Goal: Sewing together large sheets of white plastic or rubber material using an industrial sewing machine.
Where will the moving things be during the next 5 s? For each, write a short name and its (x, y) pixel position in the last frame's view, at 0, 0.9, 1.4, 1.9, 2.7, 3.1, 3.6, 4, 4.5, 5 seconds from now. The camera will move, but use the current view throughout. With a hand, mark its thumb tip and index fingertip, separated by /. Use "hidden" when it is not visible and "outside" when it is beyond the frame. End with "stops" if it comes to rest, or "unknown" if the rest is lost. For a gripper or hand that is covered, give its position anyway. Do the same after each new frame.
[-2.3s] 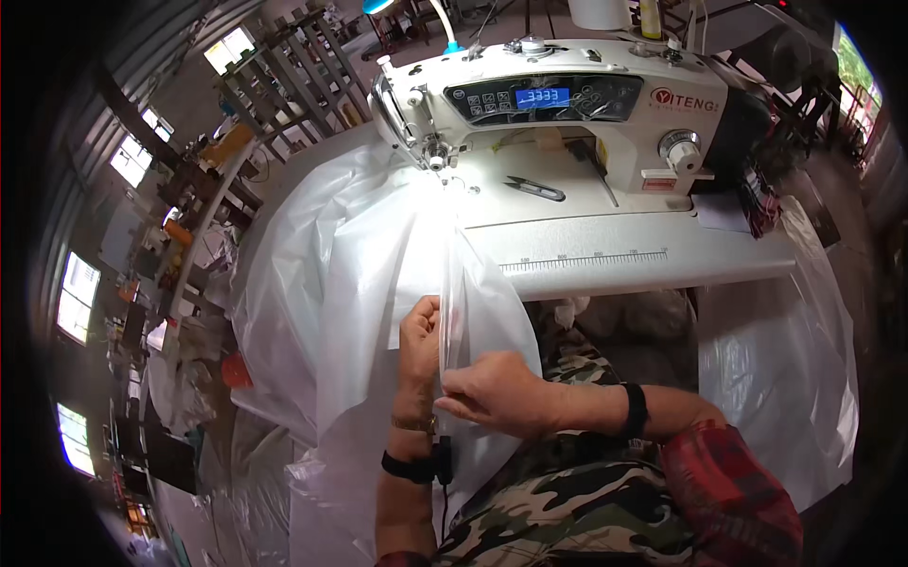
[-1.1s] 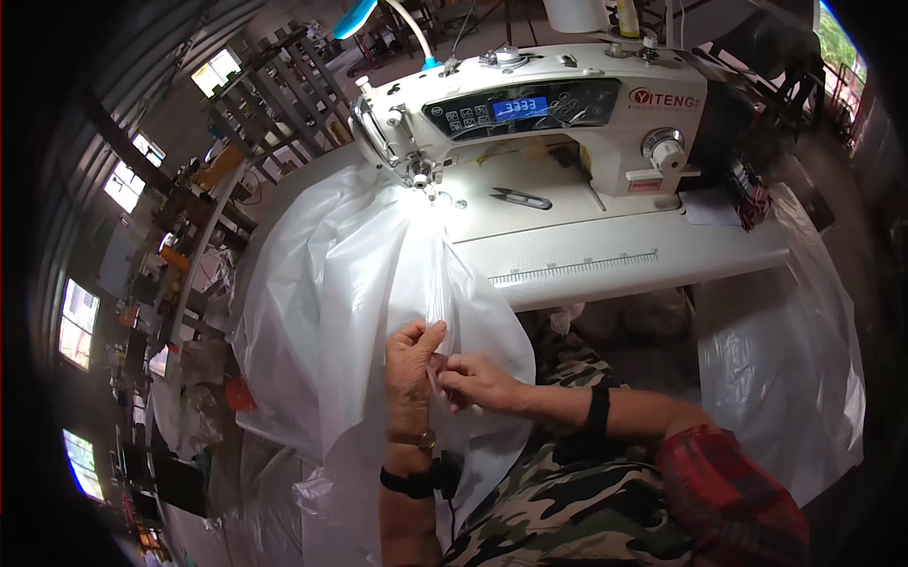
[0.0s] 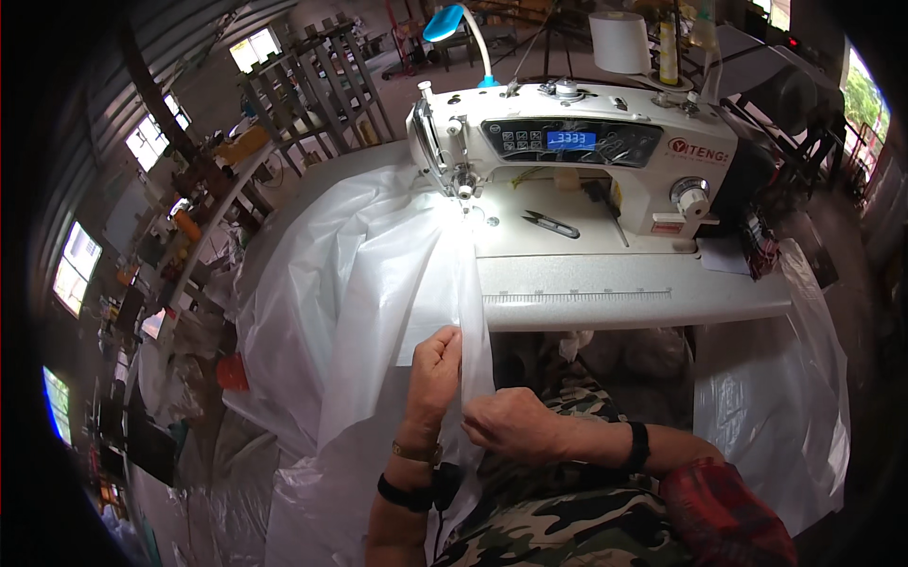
large white plastic sheet: (362, 312) (356, 312) (350, 339) (347, 346) (345, 342) (349, 330) (364, 306) (359, 299) (348, 274) (354, 278)
left hand: (462, 334)/(470, 348) (461, 360)/(447, 365) (449, 360)/(453, 370) (456, 358)/(454, 366) (444, 380)/(440, 347) (453, 371)/(449, 349) (469, 369)/(462, 369) (461, 323)/(456, 328) (456, 264)/(450, 271) (457, 278)/(460, 267)
right hand: (464, 429)/(479, 423) (412, 454)/(399, 449) (458, 351)/(450, 345) (467, 355)/(461, 349) (461, 332)/(458, 325) (462, 318)/(463, 296) (460, 282)/(474, 255) (466, 281)/(474, 249) (474, 273)/(465, 245) (480, 265)/(469, 255)

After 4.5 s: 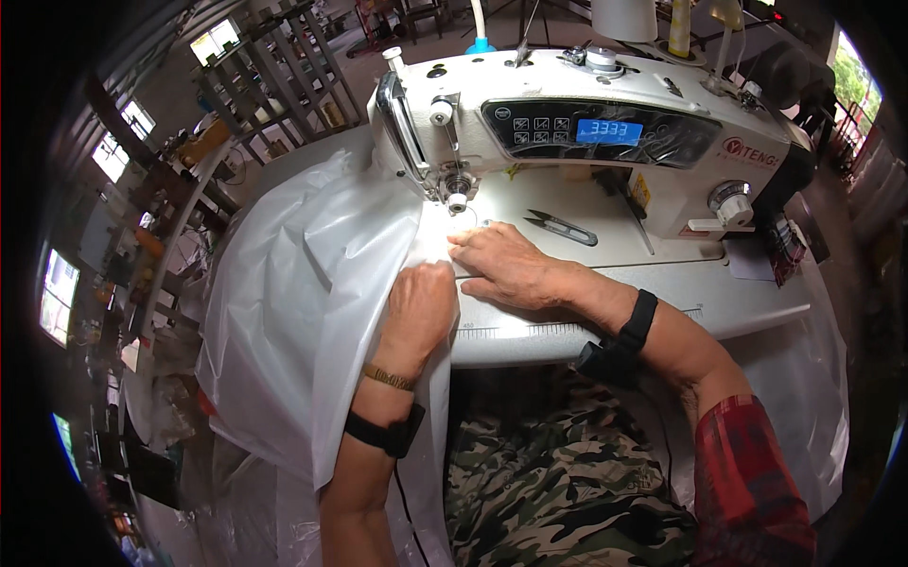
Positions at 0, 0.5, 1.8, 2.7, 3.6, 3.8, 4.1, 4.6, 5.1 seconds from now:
large white plastic sheet: (315, 305) (323, 314) (309, 319) (341, 349) (343, 387) (337, 389) (341, 396) (347, 422) (355, 413)
left hand: (444, 279)/(438, 288) (449, 299)/(450, 283) (451, 244)/(436, 230) (240, 345)/(219, 315) (254, 426)/(249, 426) (368, 455)/(366, 456) (430, 475)/(411, 455) (338, 429)/(328, 399) (496, 467)/(491, 445)
right hand: (468, 289)/(454, 254) (475, 279)/(459, 265) (469, 277)/(460, 252) (467, 272)/(447, 246) (486, 277)/(475, 265) (465, 416)/(450, 407) (449, 442)/(438, 432) (510, 467)/(488, 466) (523, 530)/(523, 522)

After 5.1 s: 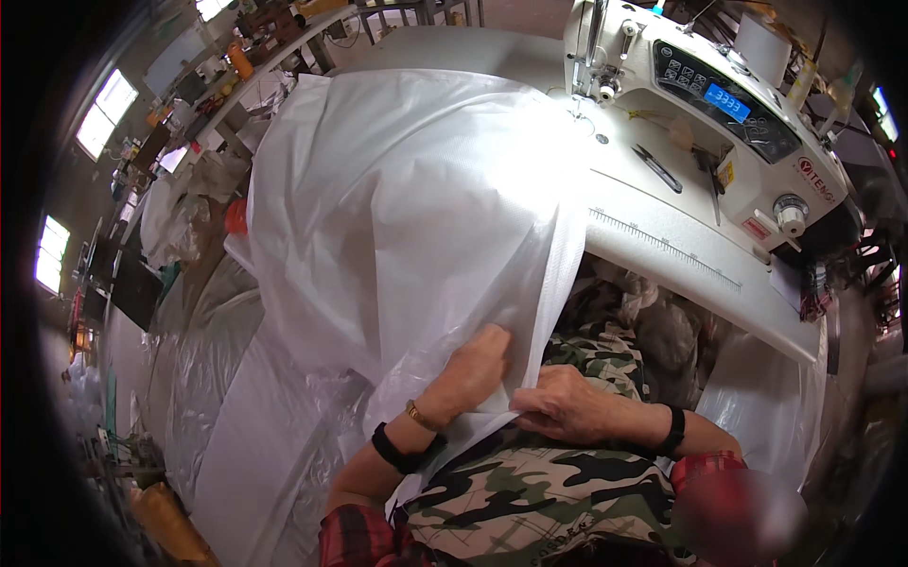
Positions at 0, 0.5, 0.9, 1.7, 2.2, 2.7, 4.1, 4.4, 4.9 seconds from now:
large white plastic sheet: (411, 241) (364, 240) (381, 252) (408, 240) (426, 224) (423, 209) (405, 211) (400, 207) (394, 206)
left hand: (509, 358)/(514, 334) (295, 313)/(279, 285) (365, 364)/(356, 339) (444, 337)/(446, 326) (436, 323)/(436, 312) (362, 239)/(363, 225) (394, 193)/(403, 172) (413, 209)/(404, 189) (367, 138)/(375, 152)
right hand: (519, 420)/(525, 410) (551, 427)/(554, 416) (525, 439)/(526, 425) (511, 435)/(512, 421) (519, 437)/(525, 424) (532, 430)/(528, 420) (482, 279)/(475, 268) (527, 166)/(519, 160) (534, 136)/(522, 141)

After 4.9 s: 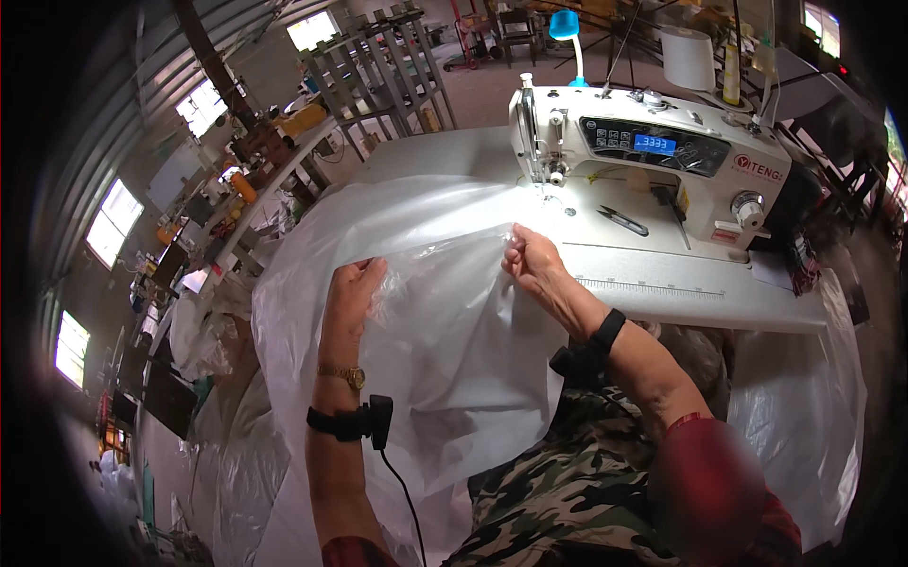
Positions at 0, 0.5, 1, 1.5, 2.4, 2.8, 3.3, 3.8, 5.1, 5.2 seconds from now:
large white plastic sheet: (411, 312) (415, 348) (409, 380) (397, 386) (317, 381) (333, 364) (301, 390) (345, 385) (359, 378) (358, 381)
left hand: (378, 260)/(387, 270) (375, 364)/(370, 361) (463, 471)/(457, 458) (356, 519)/(356, 519) (162, 472)/(163, 473) (100, 418)/(102, 410) unknown
right hand: (512, 226)/(504, 234) (500, 466)/(492, 467) (486, 403)/(486, 404) (455, 376)/(463, 389) (517, 205)/(507, 180) (414, 420)/(405, 421) (349, 458)/(330, 444) (337, 398)/(353, 423) (381, 335)/(380, 361) (381, 342)/(382, 369)

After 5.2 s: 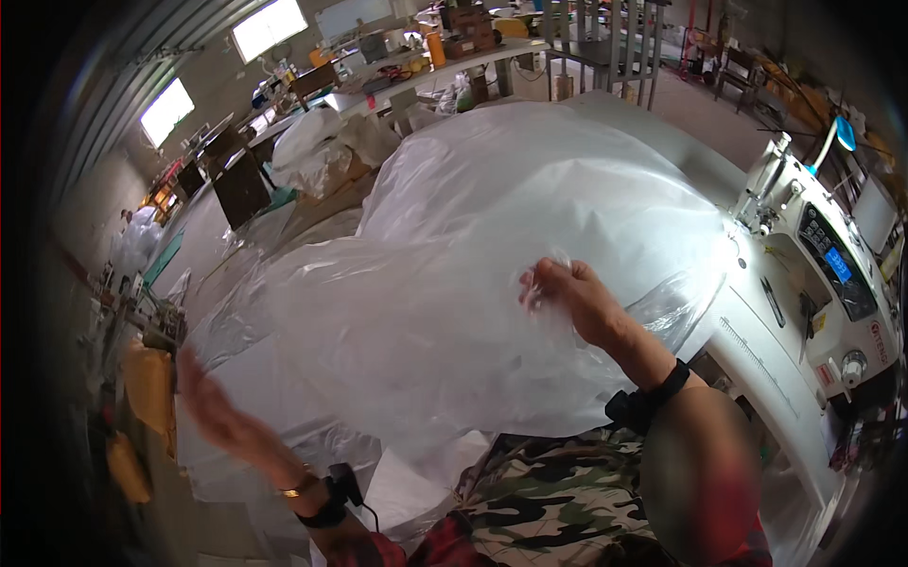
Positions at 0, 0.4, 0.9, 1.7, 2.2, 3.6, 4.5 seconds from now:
large white plastic sheet: (497, 276) (513, 273) (512, 298) (547, 277) (563, 270) (609, 259) (581, 277)
left hand: (212, 387)/(191, 360) (438, 361)/(424, 347) (237, 413)/(231, 401) (580, 408)/(594, 397) (579, 324)/(592, 293) (578, 377)/(574, 371) (601, 343)/(608, 344)
right hand: (545, 256)/(526, 280) (506, 438)/(493, 433) (505, 501)/(514, 492) (608, 371)/(606, 356) (575, 396)/(587, 391) (614, 394)/(627, 389) (640, 400)/(653, 402)

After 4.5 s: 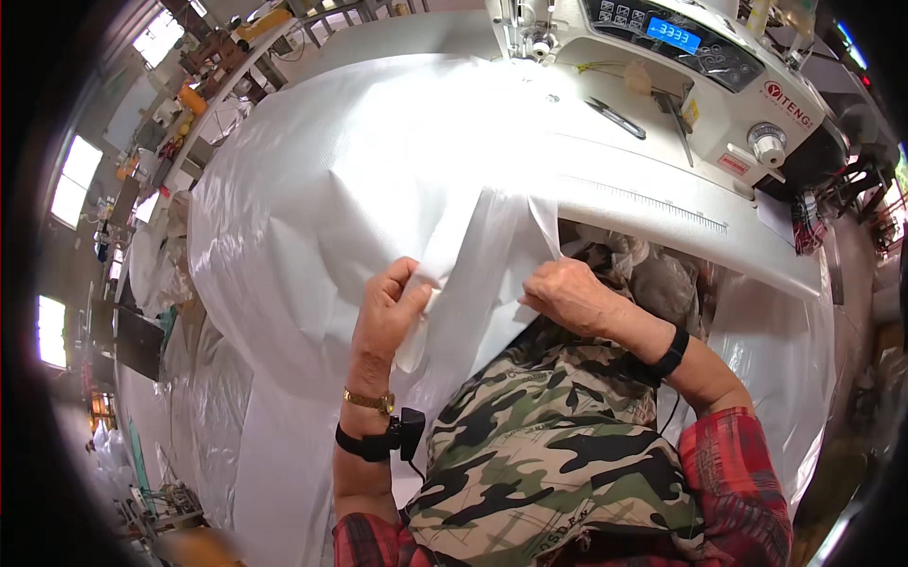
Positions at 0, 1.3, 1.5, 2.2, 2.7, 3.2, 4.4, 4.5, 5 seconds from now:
large white plastic sheet: (369, 234) (393, 192) (391, 189) (389, 189) (377, 196) (354, 207) (365, 183) (354, 177) (354, 183)
left hand: (427, 286)/(437, 282) (465, 272)/(468, 273) (450, 249)/(457, 263) (442, 237)/(436, 239) (458, 250)/(454, 250) (470, 247)/(472, 250) (424, 216)/(417, 222) (411, 180)/(407, 180) (433, 283)/(438, 281)
right hand: (523, 305)/(539, 299) (459, 305)/(456, 294) (451, 314)/(450, 302) (408, 294)/(401, 279) (527, 285)/(544, 272) (510, 276)/(494, 278) (466, 230)/(476, 231) (397, 233)/(398, 232) (393, 304)/(388, 302)

